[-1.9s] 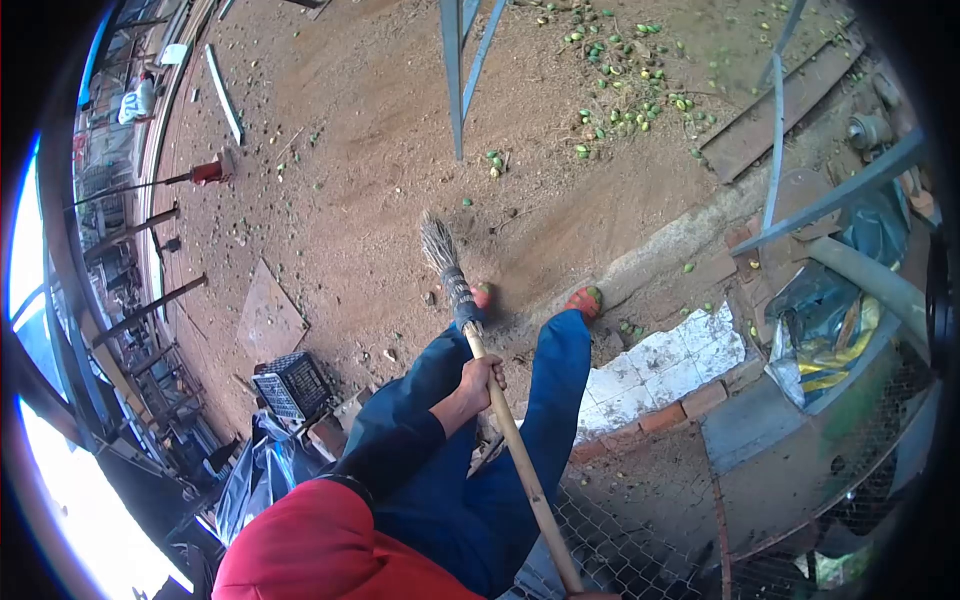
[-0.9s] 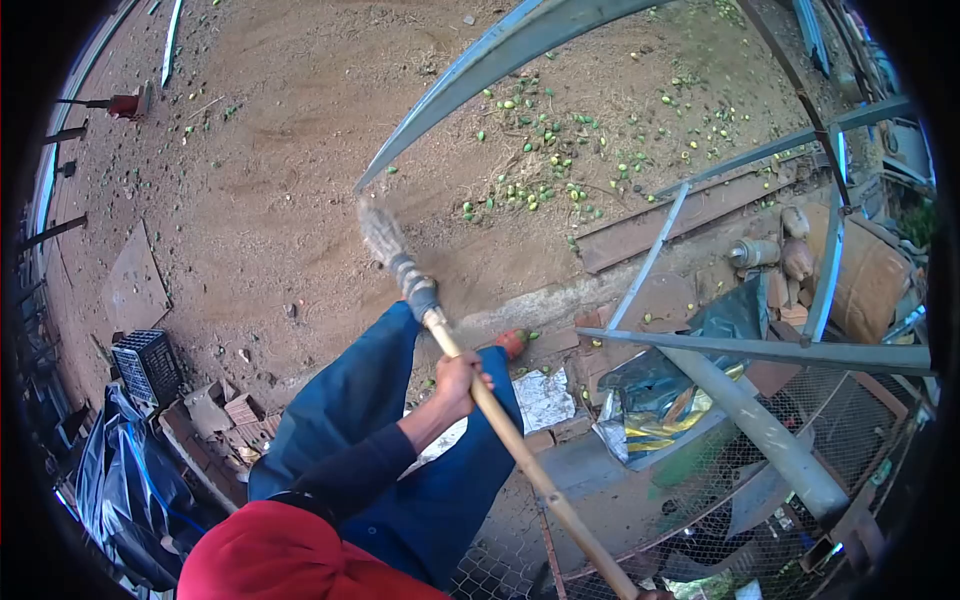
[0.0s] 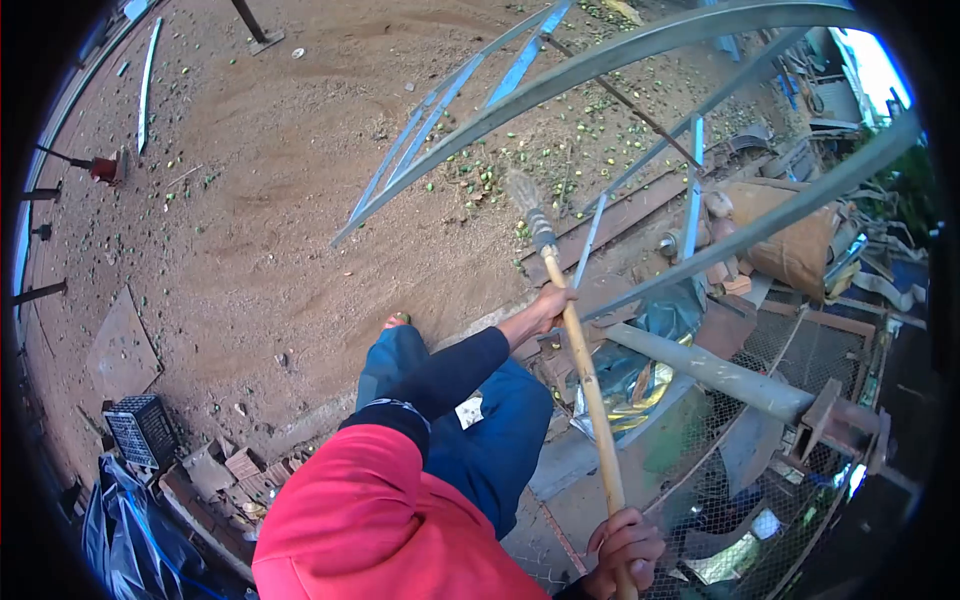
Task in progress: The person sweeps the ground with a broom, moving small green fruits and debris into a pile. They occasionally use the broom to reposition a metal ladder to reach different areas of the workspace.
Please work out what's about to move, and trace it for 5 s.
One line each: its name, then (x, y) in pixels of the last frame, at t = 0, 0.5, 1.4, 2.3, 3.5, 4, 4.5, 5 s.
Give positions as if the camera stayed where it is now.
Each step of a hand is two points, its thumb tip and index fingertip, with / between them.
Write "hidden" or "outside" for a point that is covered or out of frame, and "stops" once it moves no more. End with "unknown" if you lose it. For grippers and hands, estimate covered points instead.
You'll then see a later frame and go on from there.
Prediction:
wooden-handled straw broom: (585, 367) (518, 366) (481, 393) (504, 474) outside outside outside outside
left hand: (578, 292)/(572, 298) (503, 304)/(501, 302) (460, 337)/(457, 333) (412, 343)/(416, 307) (296, 452)/(294, 438) (294, 467)/(298, 460) stops
right hand: (643, 564)/(610, 560) (602, 521)/(574, 526) (615, 495)/(577, 509) (825, 569)/(789, 582) unknown

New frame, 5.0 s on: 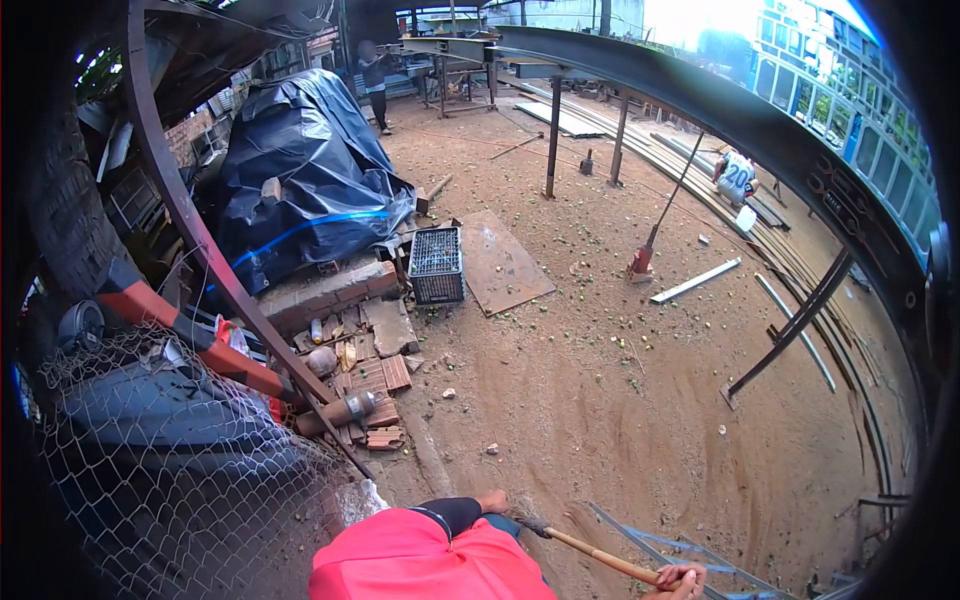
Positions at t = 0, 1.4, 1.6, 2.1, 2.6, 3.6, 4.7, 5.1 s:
wooden-handled straw broom: (600, 555) (600, 547) (601, 544) (638, 558) (673, 586) outside outside outside
left hand: (505, 507)/(505, 508) (514, 500)/(510, 502) (514, 500)/(510, 502) (520, 507)/(524, 504) (557, 557)/(583, 553) outside outside outside
right hand: (692, 571)/(682, 575) (704, 560)/(689, 579) (706, 555)/(690, 573) outside outside outside outside outside

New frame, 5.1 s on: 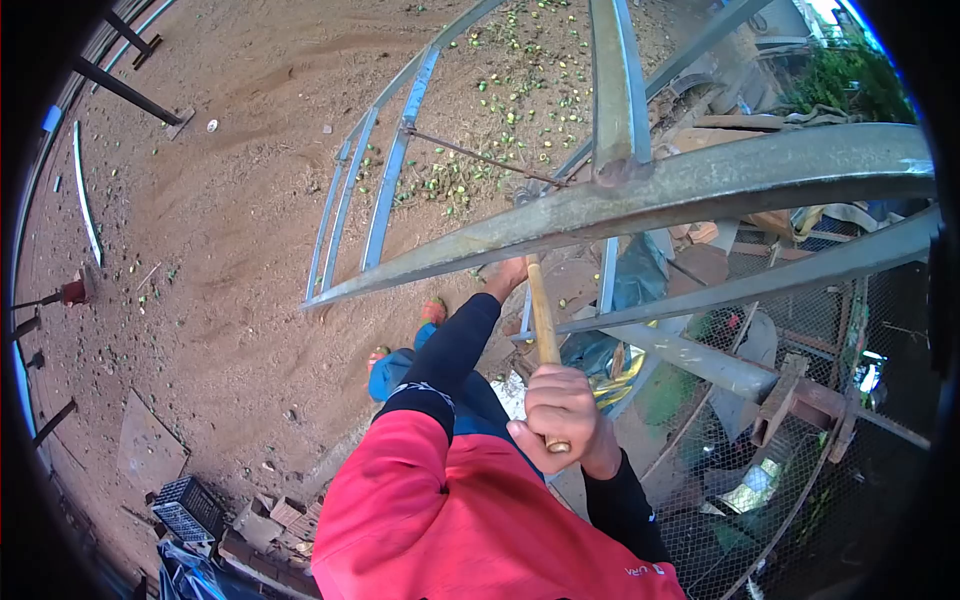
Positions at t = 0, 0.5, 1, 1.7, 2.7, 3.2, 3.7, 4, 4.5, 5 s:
wooden-handled straw broom: (542, 307) (533, 298) (480, 351) (275, 506) (189, 379) (117, 333) (69, 309) (141, 299) (160, 357) (181, 295)
metal stepladder: (562, 202) (562, 202) (562, 202) (562, 202) (506, 178) (550, 165) (451, 246) (501, 376) (551, 469) (460, 517)
left hand: (540, 253)/(534, 251) (534, 254)/(528, 250) (504, 287)/(494, 283) (289, 474)/(280, 469) (254, 464)/(254, 471) (189, 424)/(183, 432) (111, 378)/(107, 383) (123, 372)/(118, 371) (148, 388)/(144, 380) (150, 378)/(145, 369)
right hand: (515, 421)/(551, 430) (506, 398)/(541, 405) (407, 585)/(432, 573) outside/(299, 587) (392, 295)/(386, 287) (322, 217)/(347, 210) (327, 378)/(332, 378) (334, 454)/(341, 453) (367, 508)/(373, 510) (211, 470)/(215, 459)

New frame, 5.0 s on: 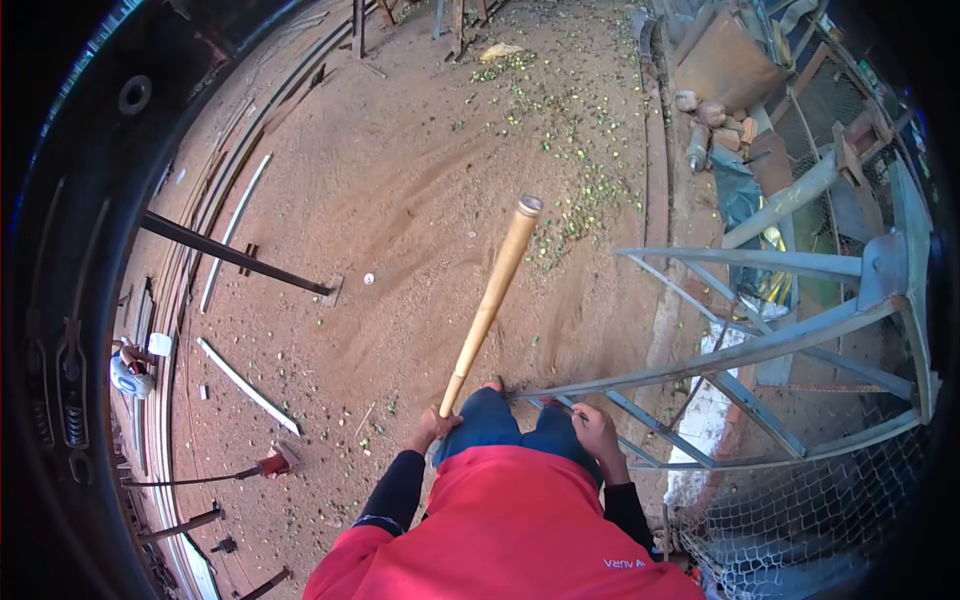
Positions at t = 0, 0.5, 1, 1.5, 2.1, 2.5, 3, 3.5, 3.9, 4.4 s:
wooden-handled straw broom: (477, 333) (402, 338) (394, 318) (487, 218) (622, 179) (637, 206) (628, 157) (550, 118) (543, 59) (501, 108)
metal stepladder: (750, 345) (745, 342) (751, 403) (740, 407) (613, 410) stops
left hand: (461, 419)/(450, 420) (399, 426)/(390, 431) (411, 403)/(405, 405) (466, 300)/(454, 304) (577, 168)/(577, 170) (616, 195)/(618, 197) (631, 165)/(624, 161) (562, 70)/(561, 70) (508, 1)/(506, 2) (442, 41)/(435, 47)
right hand: (576, 416)/(575, 407) (565, 393)/(568, 387) (612, 426)/(596, 415) (574, 383)/(574, 389) (611, 300)/(611, 301) (567, 228)/(565, 231) (588, 235)/(586, 226) (555, 185)/(551, 187) (551, 76)/(551, 82) (515, 115)/(510, 116)

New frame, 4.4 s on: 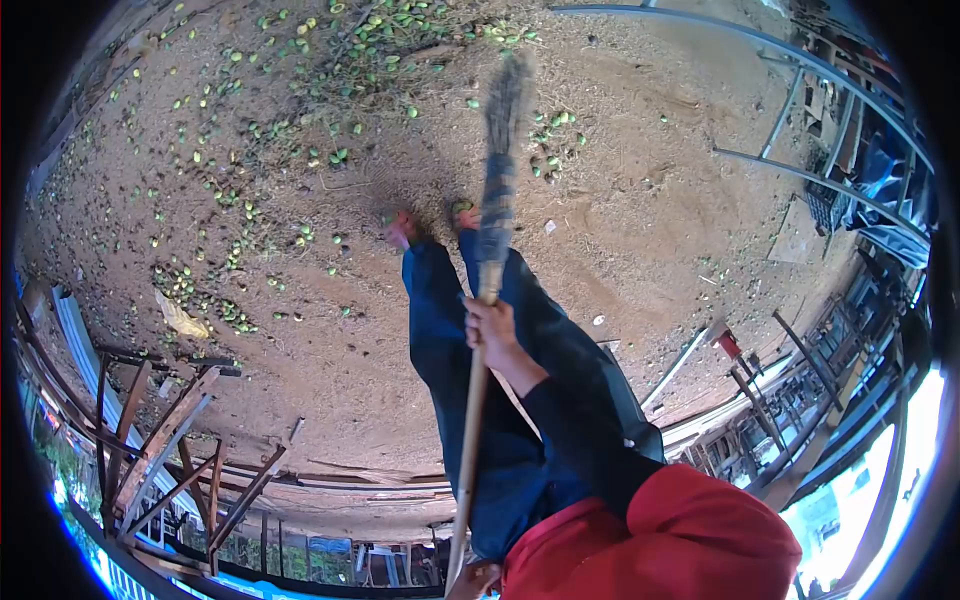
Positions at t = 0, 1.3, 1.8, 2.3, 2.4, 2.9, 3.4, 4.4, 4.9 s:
wooden-handled straw broom: (482, 345) (407, 374) (440, 369) (321, 422) (359, 412) (460, 413) (390, 426) (354, 440) (333, 443)
left hand: (490, 569)/(488, 556) (419, 504)/(405, 477) (423, 429)/(423, 395) (368, 499)/(341, 471) (395, 504)/(374, 473) (445, 486)/(448, 455) (412, 505)/(394, 474) (371, 509)/(357, 482) (362, 520)/(346, 493)
right hand: (465, 299)/(478, 309) (390, 363)/(397, 362) (445, 317)/(446, 323) (299, 403)/(301, 394) (343, 403)/(347, 396) (453, 386)/(456, 389) (375, 405)/(384, 402) (349, 423)/(352, 423) (323, 436)/(327, 433)

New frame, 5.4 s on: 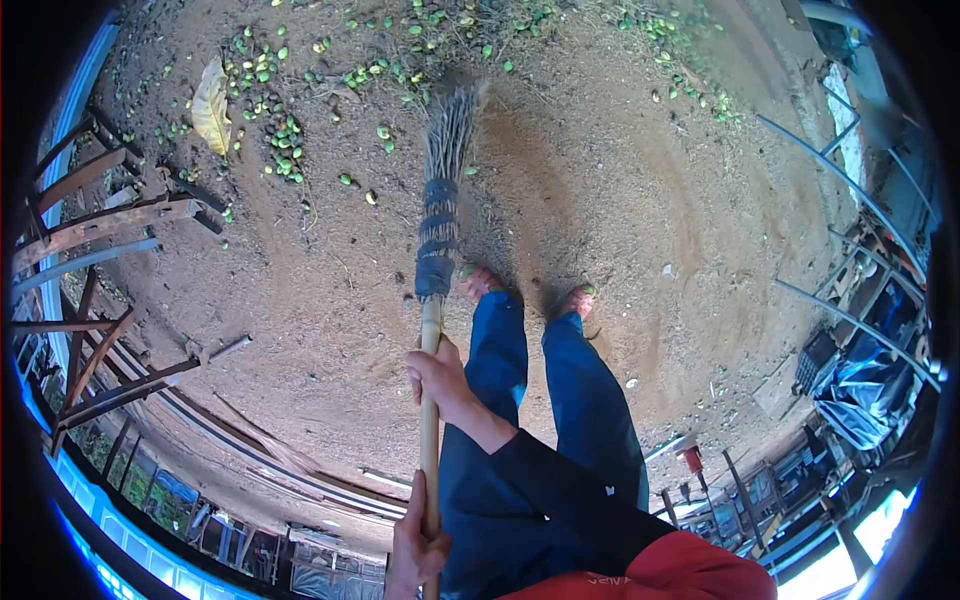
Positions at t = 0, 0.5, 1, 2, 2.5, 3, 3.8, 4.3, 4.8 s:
wooden-handled straw broom: (430, 352) (417, 396) (397, 354) (657, 415) (629, 257) (536, 416) (516, 374) (337, 210) (330, 190)
left hand: (443, 539)/(420, 480) (428, 562)/(406, 500) (544, 566)/(494, 507) (760, 496)/(719, 456) (798, 453)/(741, 373) (636, 467)/(594, 444) (658, 511)/(611, 459) (552, 401)/(453, 305) (441, 341)/(386, 262)
right hand: (412, 354)/(423, 350) (401, 390)/(412, 388) (390, 397)/(401, 372) (657, 417)/(653, 406) (645, 231)/(634, 222) (539, 418)/(539, 411) (543, 401)/(546, 386) (355, 230)/(356, 212) (343, 182)/(345, 169)

